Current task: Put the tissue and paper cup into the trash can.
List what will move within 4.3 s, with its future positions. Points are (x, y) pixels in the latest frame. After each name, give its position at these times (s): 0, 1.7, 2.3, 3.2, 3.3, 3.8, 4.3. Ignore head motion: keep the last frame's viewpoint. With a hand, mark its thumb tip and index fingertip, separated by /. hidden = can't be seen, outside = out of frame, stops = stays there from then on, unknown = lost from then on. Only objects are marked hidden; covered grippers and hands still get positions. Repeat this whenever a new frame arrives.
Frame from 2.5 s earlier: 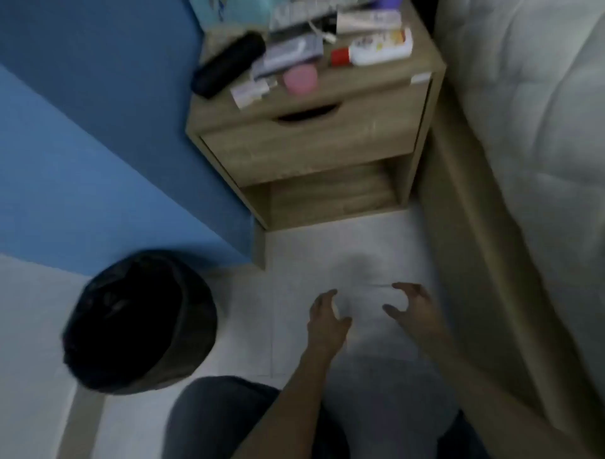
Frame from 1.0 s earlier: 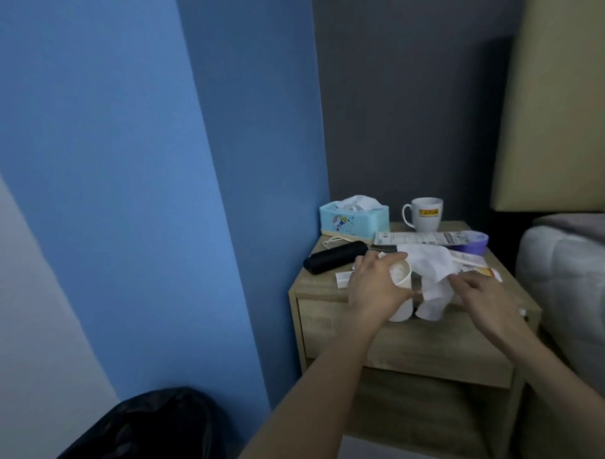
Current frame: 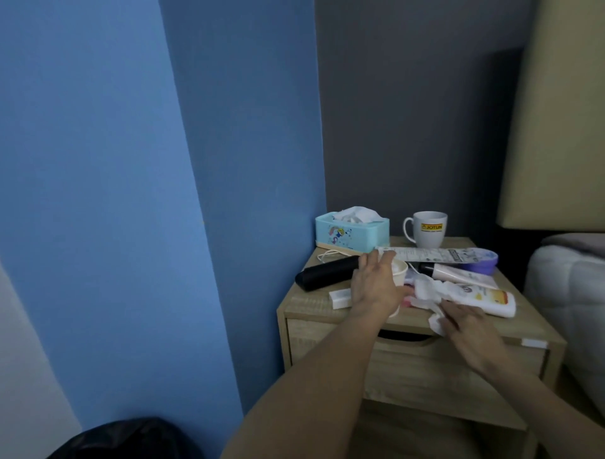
white paper cup: (397, 282) (384, 279) (384, 279) (384, 279) (384, 279) (384, 279) hidden
left hand: (415, 287)/(393, 247) (315, 291)/(308, 277) (441, 301)/(399, 286) (487, 298)/(453, 297) (481, 294)/(451, 293) (443, 288)/(419, 275) outside
right hand: (443, 317)/(442, 302) (439, 340)/(433, 313) (520, 381)/(479, 354) (476, 301)/(456, 311) (477, 309)/(455, 313) (449, 257)/(415, 267) outside

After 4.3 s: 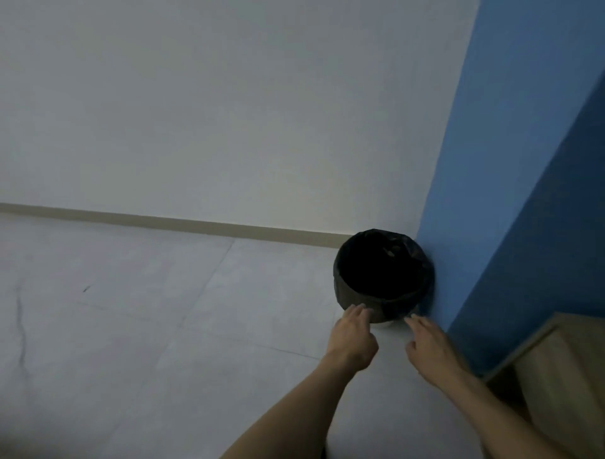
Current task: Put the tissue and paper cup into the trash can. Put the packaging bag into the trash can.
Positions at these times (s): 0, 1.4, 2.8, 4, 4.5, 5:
white crumpled tissue: hidden hidden outside (390, 433) (385, 427) (385, 427)
trash can with black liner: (382, 276) (382, 402) (382, 423) stops
left hand: (363, 332)/(370, 306) outside outside (381, 429)/(365, 405) (601, 425)/(578, 393) outside
right hand: (411, 334)/(409, 308) outside outside (409, 438)/(405, 413) outside outside

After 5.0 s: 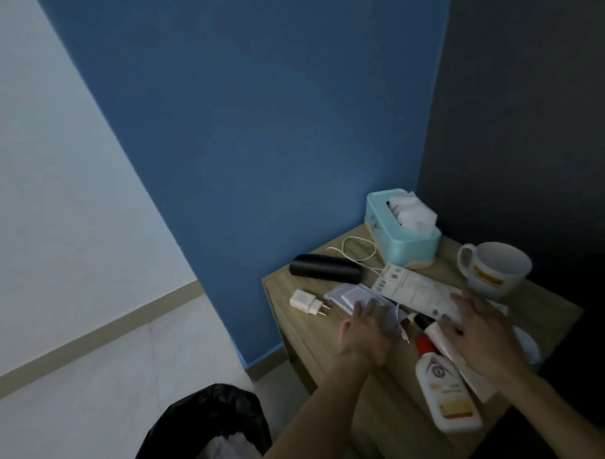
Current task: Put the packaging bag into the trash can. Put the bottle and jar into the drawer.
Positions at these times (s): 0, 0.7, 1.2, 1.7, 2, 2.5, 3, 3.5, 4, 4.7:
white crumpled tissue: (230, 449) (230, 449) (230, 449) (230, 449) (230, 449) (230, 449) (246, 458) (215, 403) (206, 374) (206, 374)
trash can with black liner: (206, 428) (206, 428) (206, 428) (206, 428) (206, 428) (222, 458) (231, 446) (198, 400) (179, 372) (179, 372)
flat printed packaging bag: (430, 295) (407, 283) (232, 383) (192, 432) (200, 458) (172, 396) stops
wooden drawer: (321, 355) (321, 355) (321, 355) (321, 355) (321, 355) (321, 355) (321, 355) (321, 355) (321, 355) (342, 392)
left hand: (395, 329)/(386, 303) (381, 331)/(380, 303) (206, 411)/(211, 401) outside outside outside outside (163, 453)/(176, 450) (155, 428)/(151, 436) (340, 395)/(343, 390)
right hand: (443, 316)/(454, 291) (451, 326)/(441, 295) (241, 423)/(226, 427) outside outside outside (257, 429)/(266, 408) (231, 396)/(239, 394) (228, 370)/(225, 366) (350, 396)/(351, 375)

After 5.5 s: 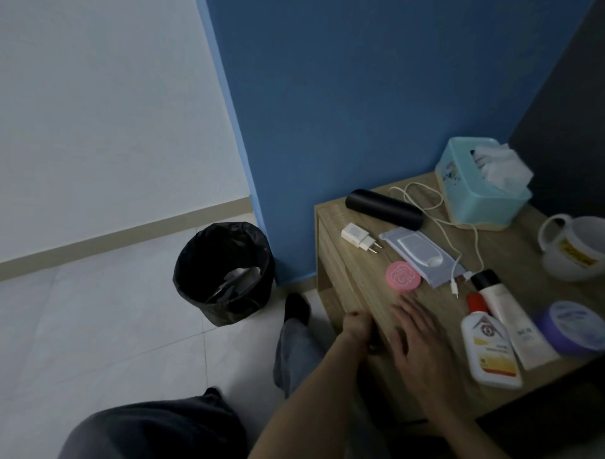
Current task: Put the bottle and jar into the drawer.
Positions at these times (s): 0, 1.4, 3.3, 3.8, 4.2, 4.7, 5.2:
white bottle with red cap: (490, 346) (490, 346) hidden hidden (319, 383) stops
cream tube with black cap: (512, 320) (512, 320) hidden hidden (365, 388) stops
small round pink jar: (403, 276) (403, 276) (403, 276) (403, 276) (403, 276) (410, 278) (396, 301)
round purple jar: (572, 329) (572, 329) (572, 329) (572, 329) (572, 329) (578, 324) (496, 330)
wooden drawer: (361, 322) (282, 341) stops
left hand: (371, 316)/(371, 320) (338, 308)/(315, 276) unknown

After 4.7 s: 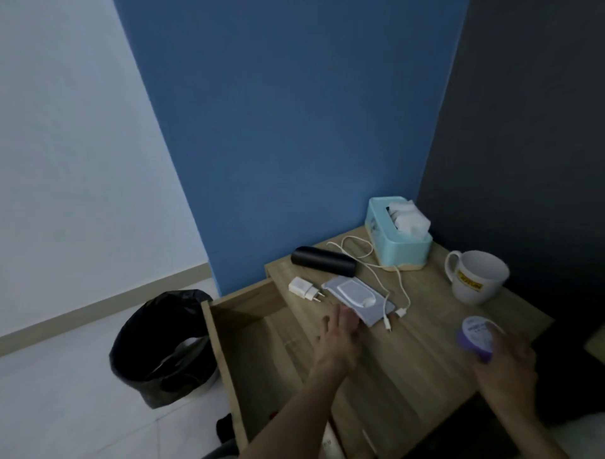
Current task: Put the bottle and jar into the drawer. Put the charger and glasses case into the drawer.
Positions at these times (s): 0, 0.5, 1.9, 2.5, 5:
small round pink jar: (350, 320) (340, 344) hidden hidden hidden
round purple jar: (477, 338) (417, 355) (269, 361) hidden (291, 364)
black glasses case: (323, 261) (323, 261) (323, 261) (316, 261) (250, 327)
left hand: (362, 332)/(354, 305) (347, 350)/(335, 331) (264, 364)/(239, 345) (304, 304)/(303, 275) (248, 340)/(246, 339)
right hand: (467, 359)/(489, 332) (396, 374)/(414, 342) (274, 368)/(274, 337) (328, 279)/(332, 256) (257, 337)/(261, 317)

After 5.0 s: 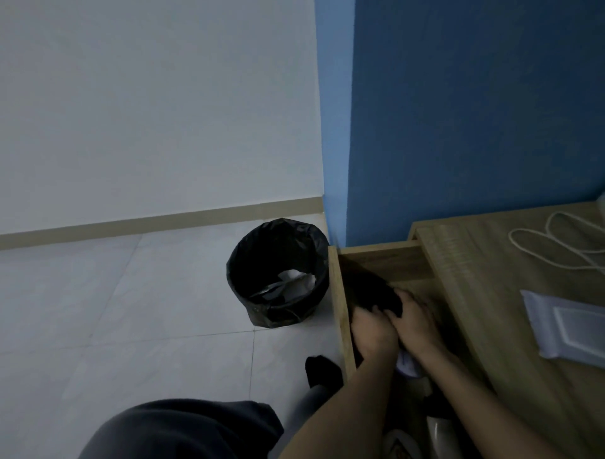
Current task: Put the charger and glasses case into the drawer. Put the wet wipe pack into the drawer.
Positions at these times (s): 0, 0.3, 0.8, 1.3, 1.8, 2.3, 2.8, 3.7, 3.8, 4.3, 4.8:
black glasses case: (374, 292) (384, 298) (403, 310) stops
pale lilac wet wipe pack: (570, 329) (570, 329) outside outside outside outside (499, 352) (408, 401) (406, 400) (412, 401) (412, 401)
left hand: (372, 308)/(367, 304) (427, 282)/(422, 264) (579, 373)/(582, 328) outside/(586, 326) (602, 398)/(575, 332) outside/(571, 349) (526, 390)/(474, 347) (382, 371)/(370, 341) (383, 370)/(370, 342) (393, 365)/(385, 348) (404, 361)/(380, 340)
right hand: (386, 310)/(393, 286) (474, 297)/(476, 270) outside outside outside outside (496, 374)/(513, 357) (414, 415)/(421, 397) (412, 408)/(417, 391) (565, 388)/(558, 363) outside

